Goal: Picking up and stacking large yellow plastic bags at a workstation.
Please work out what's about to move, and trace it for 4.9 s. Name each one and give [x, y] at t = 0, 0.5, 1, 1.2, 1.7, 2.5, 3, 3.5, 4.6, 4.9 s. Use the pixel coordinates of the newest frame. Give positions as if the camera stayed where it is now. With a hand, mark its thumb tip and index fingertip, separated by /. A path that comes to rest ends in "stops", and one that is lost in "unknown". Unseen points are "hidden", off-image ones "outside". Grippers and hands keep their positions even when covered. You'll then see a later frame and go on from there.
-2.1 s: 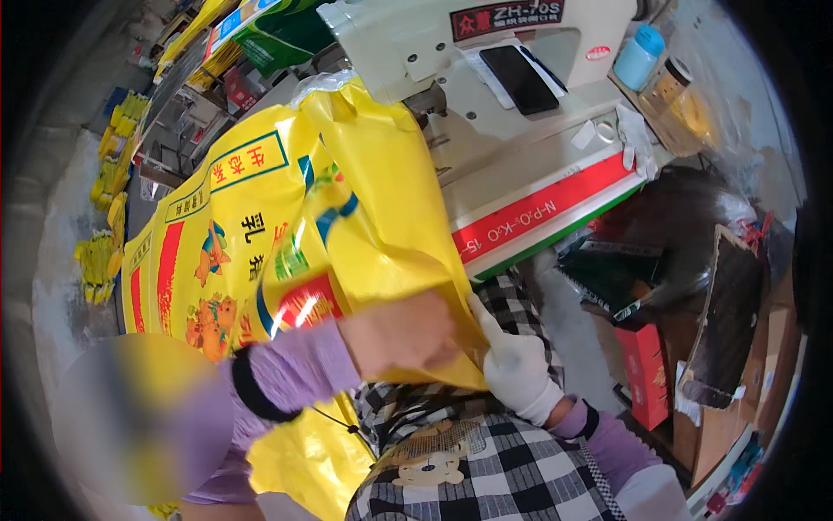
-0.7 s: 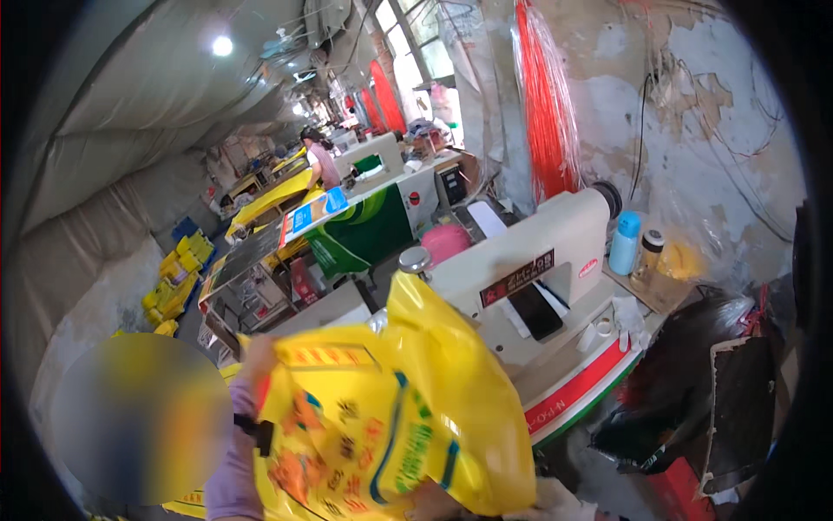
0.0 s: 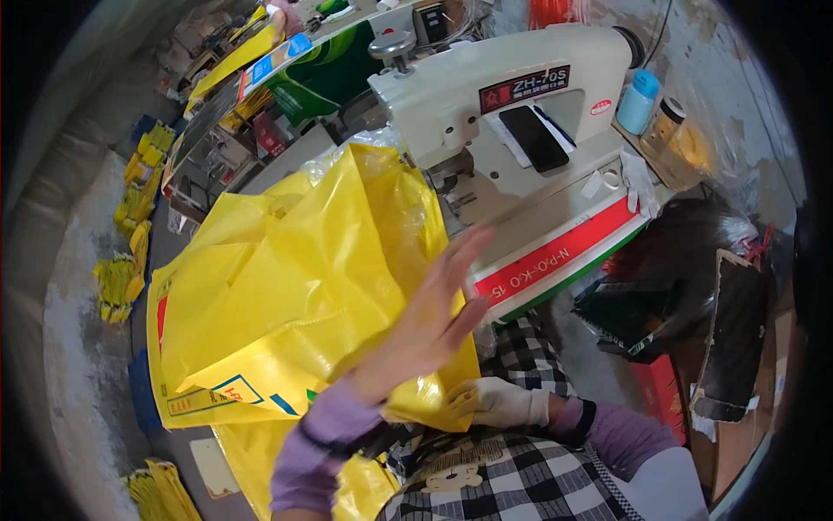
large yellow plastic feed bag: [312, 293] [308, 295] [290, 298] [291, 298] [291, 308] [318, 270] [289, 268] [263, 350] [258, 508] [294, 512]
left hand: [484, 307]/[485, 237] [380, 271]/[374, 248] [347, 284]/[345, 260] [444, 278]/[443, 245] [444, 248]/[431, 246] [432, 385]/[418, 334] [244, 377]/[246, 364] [274, 462]/[284, 443] outside outside
right hand: [466, 420]/[451, 417] [438, 279]/[443, 264] [435, 301]/[430, 298] [437, 274]/[424, 263] [474, 413]/[460, 395] [499, 359]/[496, 348] [420, 356]/[424, 340] [363, 428]/[353, 420] [353, 425]/[331, 427] [379, 386]/[367, 383]

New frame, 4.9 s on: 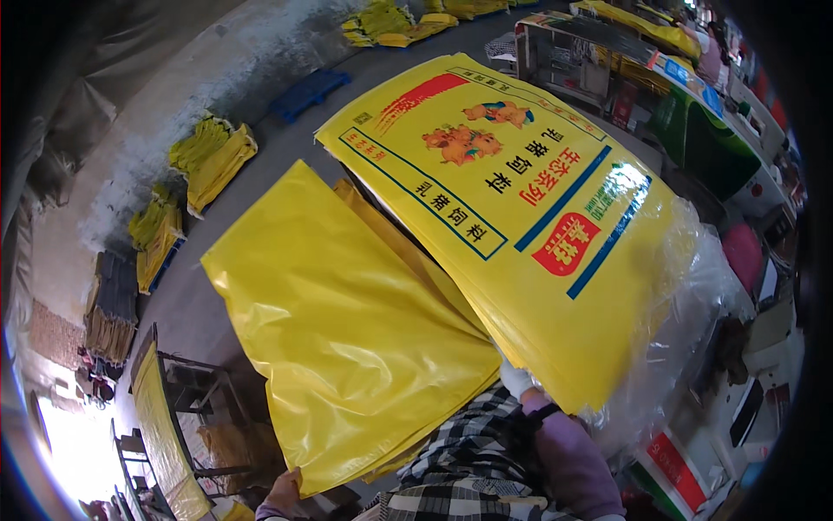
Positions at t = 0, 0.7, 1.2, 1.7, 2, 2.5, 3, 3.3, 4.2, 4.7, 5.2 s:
large yellow plastic feed bag: [345, 332] [567, 514] stops
large yellow plastic feed bag: [521, 202] [521, 202] [548, 199] [551, 200] [526, 221] [517, 237] [483, 247] [448, 246] [590, 329] [620, 304] [609, 282]
left hand: [306, 464]/[314, 462] [363, 379]/[370, 361] [630, 349]/[649, 318] [611, 335]/[591, 345] [475, 409]/[460, 410] [397, 371]/[392, 372] [325, 410]/[332, 400] [461, 215]/[472, 212] [704, 328]/[710, 344] [602, 448]/[626, 441] [519, 413]/[521, 392]
right hand: [515, 358]/[511, 343] [582, 378]/[614, 349] [645, 378]/[649, 384] [589, 393]/[595, 364] [557, 385]/[557, 386] [688, 363]/[691, 348] [688, 329]/[701, 300] [531, 458]/[537, 420] outside/[556, 520] [581, 506]/[603, 488] [665, 406]/[671, 392]

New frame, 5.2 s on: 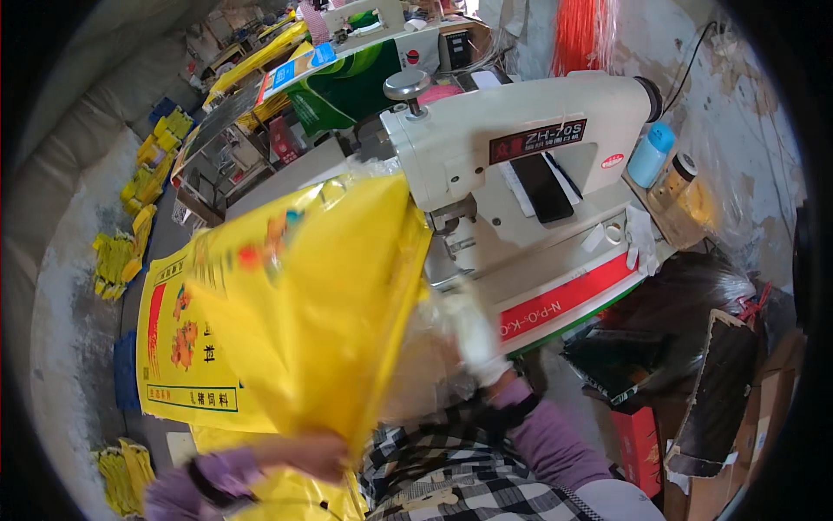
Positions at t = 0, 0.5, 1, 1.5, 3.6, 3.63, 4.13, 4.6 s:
large yellow plastic feed bag: [325, 306] [334, 336] [337, 333] [357, 335] [317, 338] [322, 336] [328, 343] [336, 328]
left hand: [334, 465]/[323, 453] [430, 456]/[436, 440] [417, 409]/[421, 409] [443, 447]/[442, 442] [459, 418]/[437, 413] [461, 418]/[444, 413] [444, 472]/[447, 467] [435, 386]/[406, 372]
right hand: [435, 313]/[429, 298] [435, 381]/[435, 358] [443, 405]/[430, 375] [485, 428]/[481, 406] [472, 412]/[464, 380] [479, 418]/[469, 383] [460, 432]/[469, 390] [487, 435]/[488, 387]

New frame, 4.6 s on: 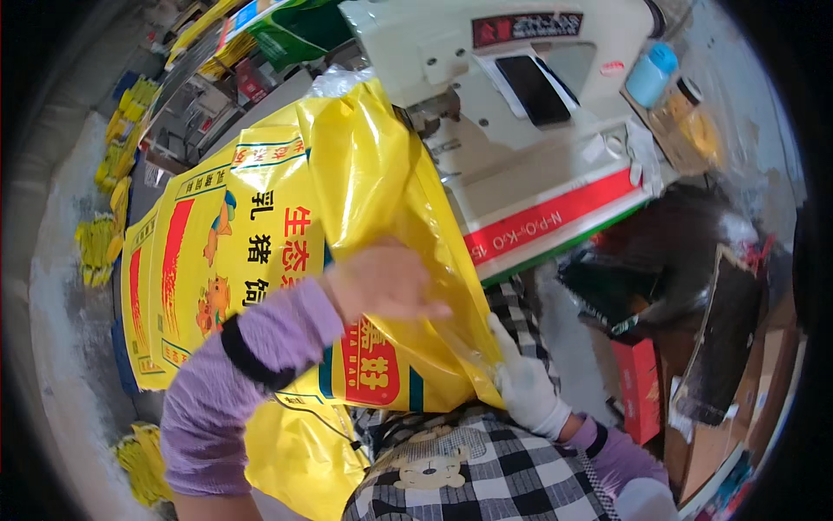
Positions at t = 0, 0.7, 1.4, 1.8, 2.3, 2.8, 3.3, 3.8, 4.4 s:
large yellow plastic feed bag: [319, 254] [249, 153] [316, 216] [199, 185] [226, 265] [255, 284] [266, 283] [267, 292] [258, 302]
left hand: [435, 314]/[401, 299] [287, 321]/[286, 310] [204, 149]/[201, 132] [30, 244]/[24, 235] [482, 283]/[475, 204] [381, 236]/[362, 187] [347, 249]/[344, 244] [418, 221]/[413, 203] [388, 181]/[376, 182]
right hand: [494, 370]/[494, 315] [364, 329]/[348, 261] [511, 371]/[513, 317] [395, 370]/[382, 345] [430, 407]/[455, 394] [423, 261]/[432, 239] [403, 225]/[408, 217] [440, 248]/[427, 228] [473, 393]/[466, 381]

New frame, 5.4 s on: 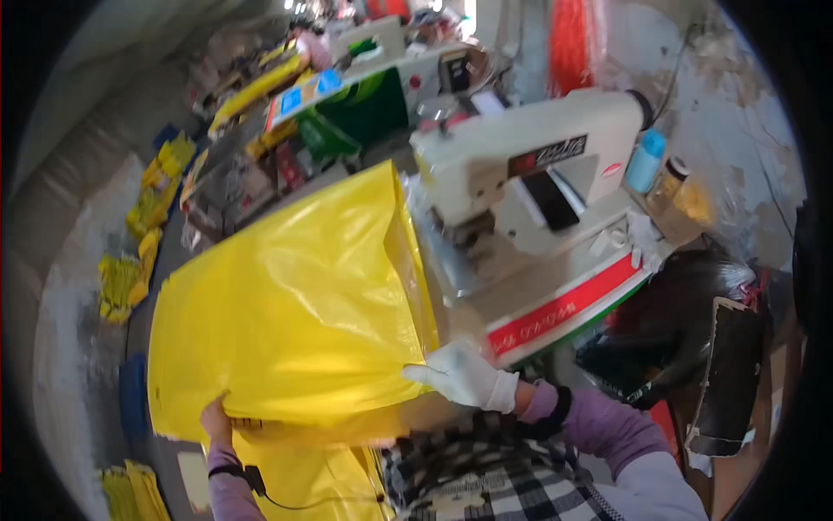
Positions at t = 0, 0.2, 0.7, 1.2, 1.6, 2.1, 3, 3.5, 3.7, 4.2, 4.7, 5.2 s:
large yellow plastic feed bag: [299, 313] [298, 343] [291, 368] [258, 399] [246, 382] [240, 376] [244, 380] [286, 398] [288, 395] [261, 386] [275, 377] [260, 438]
left hand: [222, 404]/[225, 391] [218, 445]/[217, 433] [200, 450]/[197, 441] [293, 437]/[287, 402] [311, 382]/[301, 397] [325, 391]/[316, 404] [351, 366]/[353, 378] [421, 487]/[396, 466] [416, 501]/[387, 481] [417, 469]/[409, 447] outside outside
right hand: [415, 377]/[429, 371] [424, 437]/[425, 412] [421, 431]/[405, 413] [394, 385]/[382, 374] [430, 355]/[418, 346] [380, 395]/[380, 373] [406, 385]/[414, 391] [398, 481]/[377, 470] [405, 477]/[394, 471] [422, 443]/[412, 440] [390, 310]/[385, 302] [392, 279]/[360, 266]

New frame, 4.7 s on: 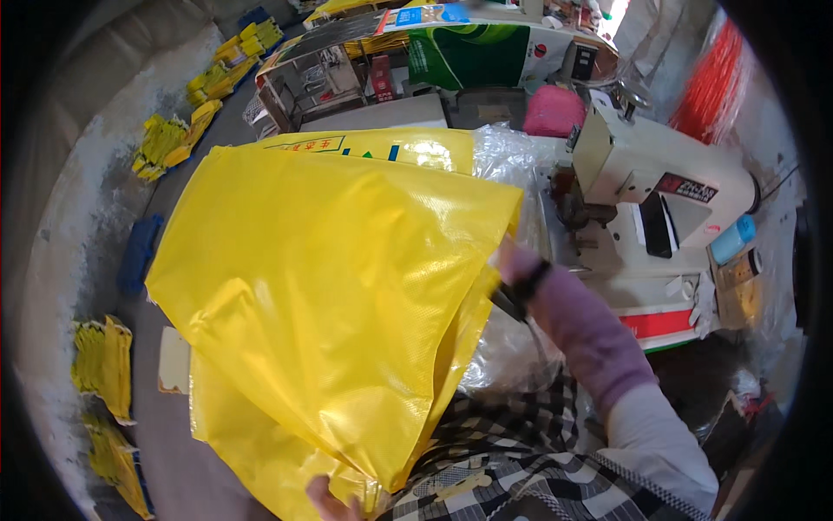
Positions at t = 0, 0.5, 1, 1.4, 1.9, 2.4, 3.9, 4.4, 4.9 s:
large yellow plastic feed bag: [332, 293] [267, 421] [238, 453] [253, 451] [267, 449] [277, 457] [326, 492] stops
large yellow plastic feed bag: [364, 146] [364, 146] [364, 146] [364, 146] [364, 146] [364, 146] [364, 146] [328, 250] [322, 248]
left hand: [340, 487]/[333, 480] [317, 496]/[315, 492] outside outside outside outside [467, 343]/[470, 332] [433, 312]/[442, 310] [428, 327]/[431, 316]
right hand: [454, 260]/[449, 249] [479, 231]/[454, 203] [357, 374]/[329, 363] [405, 368]/[384, 353] [394, 360]/[390, 348] [384, 363]/[377, 346] unknown

